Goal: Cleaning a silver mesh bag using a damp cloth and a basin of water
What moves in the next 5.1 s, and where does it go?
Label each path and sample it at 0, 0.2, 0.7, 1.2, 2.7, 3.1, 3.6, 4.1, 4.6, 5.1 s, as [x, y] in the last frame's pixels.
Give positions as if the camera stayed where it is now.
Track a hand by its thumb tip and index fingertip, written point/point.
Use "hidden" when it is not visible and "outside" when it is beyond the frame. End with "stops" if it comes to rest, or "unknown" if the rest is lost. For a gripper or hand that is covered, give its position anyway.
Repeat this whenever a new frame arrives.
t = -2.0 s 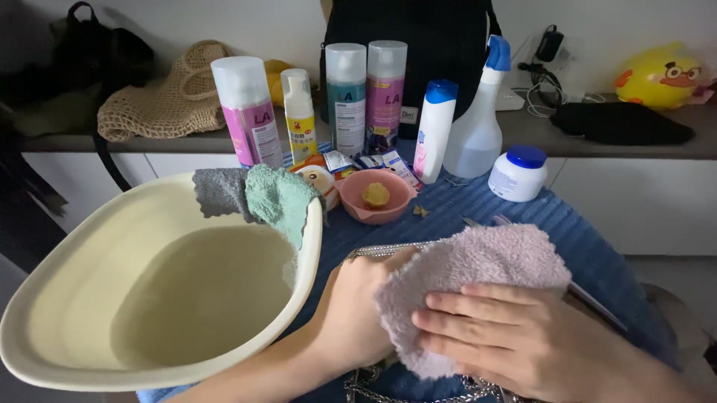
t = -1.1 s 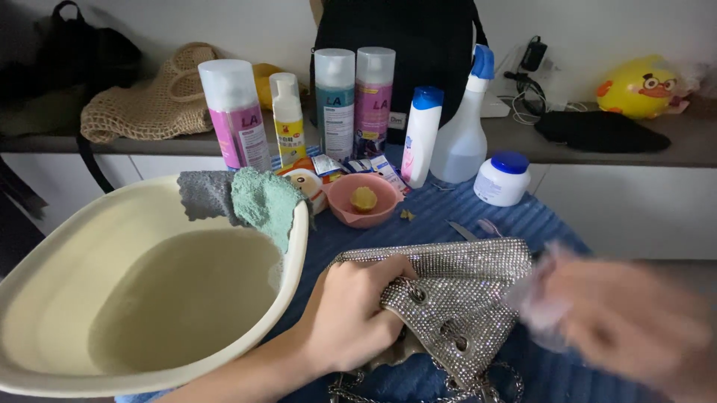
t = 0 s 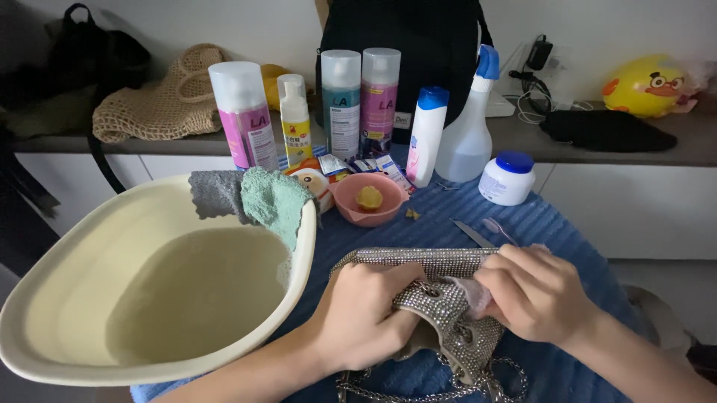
silver rhinestone mesh bag: [439, 300] [438, 301] [442, 294] [438, 288] [474, 262] [462, 256] [443, 253] [475, 190] [453, 199] [420, 242]
pink and grey cloth: [476, 296] [483, 298] [519, 278] [498, 268] [556, 170] [545, 162] [473, 161] [437, 226] [406, 235] [434, 190]
left hand: [409, 310]/[410, 302] [416, 315]/[415, 303] [406, 314]/[418, 292] [415, 318]/[416, 302] [385, 325]/[370, 274] [414, 330]/[418, 296] [476, 310]/[458, 232] [442, 301]/[444, 250] [346, 219]/[409, 204] [358, 218]/[400, 194]
right hand: [467, 311]/[486, 282] [482, 323]/[489, 279] [523, 282]/[505, 267] [500, 283]/[478, 256] [525, 176]/[524, 187] [524, 168]/[529, 203] [474, 205]/[442, 149] [415, 313]/[356, 244] [419, 350]/[358, 246] [450, 193]/[427, 164]

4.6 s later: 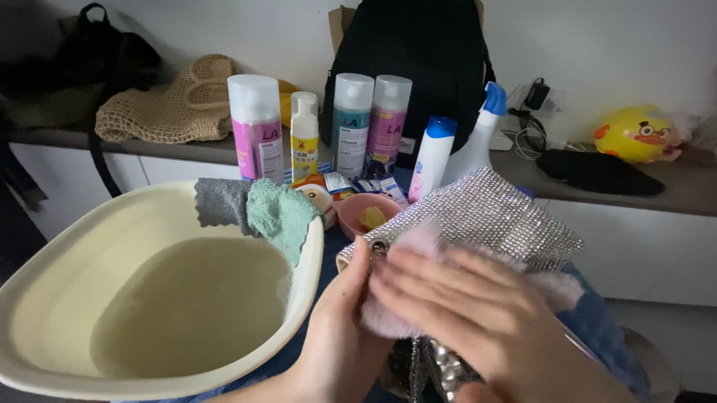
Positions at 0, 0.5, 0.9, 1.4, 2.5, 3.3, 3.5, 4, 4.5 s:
silver rhinestone mesh bag: [476, 233] [442, 274] [475, 219] [473, 227] [443, 262] [447, 256] [445, 257] [428, 259] [427, 256]
pink and grey cloth: [443, 269] [459, 222] [418, 248] [405, 279] [502, 196] [516, 228] [520, 229] [497, 205] [518, 214]
left hand: [367, 244]/[429, 233] [382, 245]/[422, 223] [371, 241]/[412, 229] [379, 265]/[396, 269] [404, 261]/[431, 252] [413, 271]/[427, 250] [446, 319]/[442, 264] [426, 278]/[428, 243] [449, 309]/[449, 252]
right hand: [465, 394]/[385, 274] [476, 227]/[453, 196] [428, 295]/[392, 248] [425, 326]/[375, 287] [494, 233]/[464, 197] [540, 203]/[506, 181] [543, 191]/[524, 220] [497, 218]/[503, 170] [503, 219]/[525, 170]

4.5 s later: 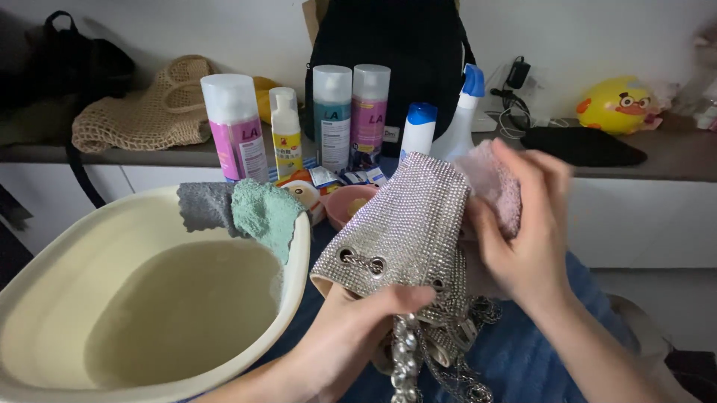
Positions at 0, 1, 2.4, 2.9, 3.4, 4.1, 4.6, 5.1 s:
silver rhinestone mesh bag: [406, 241] [490, 314] [457, 317] [437, 269] [437, 303] [447, 241] [435, 252] [432, 292]
pink and grey cloth: [493, 193] [507, 238] [442, 268] [461, 329] [449, 278] [404, 313] [442, 323] [431, 247]
left hand: [428, 290]/[429, 235] [384, 380]/[448, 359] [389, 313]/[405, 289] [363, 296]/[392, 263] [380, 292]/[392, 292] [390, 304]/[372, 290] [375, 295]/[379, 296] [396, 310]/[404, 310]
right hand: [478, 198]/[497, 149] [458, 204]/[473, 219] [436, 266]/[424, 248] [467, 328]/[436, 313] [427, 231]/[404, 222] [401, 320]/[381, 316] [444, 327]/[427, 332] [427, 215]/[409, 202]

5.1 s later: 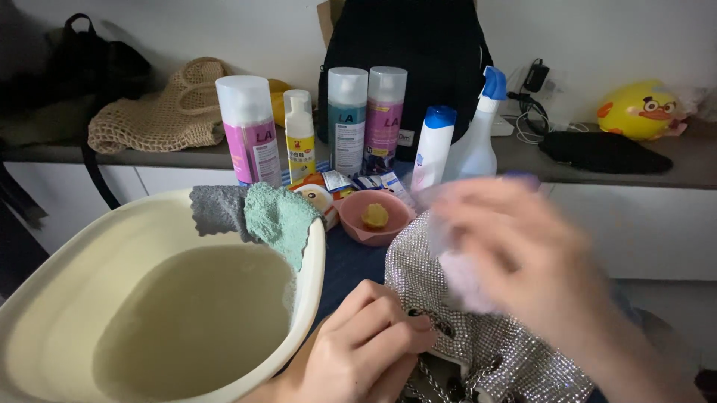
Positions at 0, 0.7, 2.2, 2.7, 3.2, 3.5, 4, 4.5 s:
silver rhinestone mesh bag: [465, 319] [467, 293] [495, 326] [493, 358] [486, 315] [497, 298] [485, 331] [505, 312]
pink and grey cloth: [462, 266] [456, 311] [535, 319] [482, 291] [488, 321] [496, 343] [514, 298] [456, 325]
left hand: [424, 339]/[433, 338] [420, 341]/[427, 345] [418, 346]/[430, 347] [463, 345]/[458, 353] [456, 342]/[429, 334] [455, 342]/[431, 340] [456, 347]/[417, 333] [431, 333]/[439, 304]
right hand: [457, 231]/[437, 216] [475, 338]/[465, 334] [589, 359]/[565, 360] [507, 302]/[482, 279] [469, 386]/[469, 315] [485, 390]/[477, 355] [512, 326]/[504, 302] [496, 384]/[456, 333]

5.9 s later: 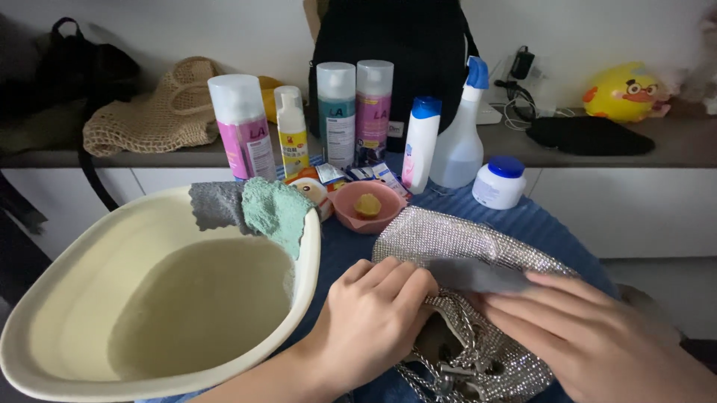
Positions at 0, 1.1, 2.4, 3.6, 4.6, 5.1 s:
silver rhinestone mesh bag: [465, 293] [440, 277] [420, 268] [421, 280] stops
pink and grey cloth: [476, 278] [549, 303] [460, 288] [481, 248] [523, 251] [425, 215]
left hand: [430, 289]/[421, 298] [413, 292]/[463, 269] [384, 284]/[411, 239] [384, 288]/[410, 239] [382, 297]/[415, 246] [391, 290]/[415, 257]
right hand: [513, 396]/[480, 312] [489, 244]/[496, 260] [450, 372]/[424, 316] [480, 269]/[494, 239] [535, 269]/[520, 235] [432, 223]/[410, 214]

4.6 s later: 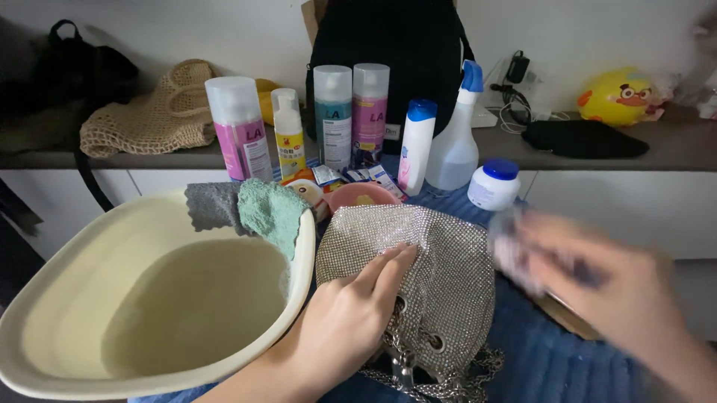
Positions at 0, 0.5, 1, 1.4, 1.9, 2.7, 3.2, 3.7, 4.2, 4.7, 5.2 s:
silver rhinestone mesh bag: [417, 285] [419, 282] [418, 287] [420, 287] [414, 289] [413, 286] [411, 291] [407, 273] [409, 270] [487, 289] [504, 275]
pink and grey cloth: [515, 252] [419, 216] [463, 242] [490, 256] [475, 286] [445, 314] [499, 239] [448, 220] [484, 235] [584, 259] [606, 267]
left hand: [377, 297]/[409, 246] [385, 290]/[409, 257] [389, 293]/[410, 267] [389, 297]/[414, 270] [387, 297]/[409, 264] [385, 299]/[407, 268] [409, 332]/[454, 327] [443, 361]/[431, 352] [439, 348]/[434, 336] [416, 345]/[473, 325] [515, 380]/[499, 278]
right hand: [527, 269]/[512, 235] [426, 224]/[404, 215] [472, 270]/[463, 241] [491, 285]/[501, 282] [497, 309]/[482, 290] [469, 318]/[454, 312] [511, 227]/[496, 229] [458, 239]/[449, 234] [468, 282]/[461, 225] [539, 265]/[553, 230] [560, 261]/[582, 243]

